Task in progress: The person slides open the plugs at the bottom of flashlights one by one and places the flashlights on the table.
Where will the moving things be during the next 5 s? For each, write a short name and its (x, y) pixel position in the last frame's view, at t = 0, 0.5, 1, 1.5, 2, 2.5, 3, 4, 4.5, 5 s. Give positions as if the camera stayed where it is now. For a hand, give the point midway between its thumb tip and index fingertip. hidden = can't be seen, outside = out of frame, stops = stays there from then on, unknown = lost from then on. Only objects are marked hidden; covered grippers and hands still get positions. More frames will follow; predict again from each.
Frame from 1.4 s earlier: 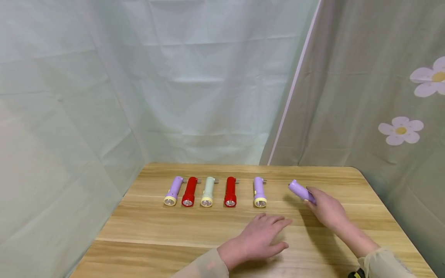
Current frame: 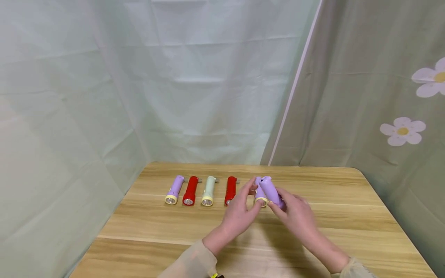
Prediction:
purple flashlight: (272, 192) (266, 194) (262, 193) (261, 193) (260, 194) (258, 195) stops
left hand: (252, 189) (249, 186) (250, 186) (250, 187) (248, 187) (246, 189) (242, 189) stops
right hand: (263, 197) (258, 198) (256, 198) (255, 198) (254, 199) (252, 198) stops

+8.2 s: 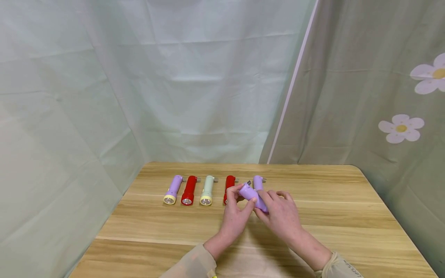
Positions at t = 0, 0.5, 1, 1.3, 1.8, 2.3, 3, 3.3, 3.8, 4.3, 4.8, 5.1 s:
purple flashlight: (254, 197) (254, 197) (254, 197) (255, 197) (254, 198) (254, 198) (257, 199) (261, 199) (272, 193) (281, 187) (288, 184) (289, 184)
left hand: (243, 193) (243, 193) (242, 192) (242, 193) (242, 193) (242, 192) (248, 193) (250, 192) (253, 192) (255, 205) (255, 214) (256, 219)
right hand: (249, 201) (249, 202) (248, 202) (248, 202) (248, 203) (249, 203) (253, 205) (256, 204) (267, 198) (274, 194) (281, 190) (283, 189)

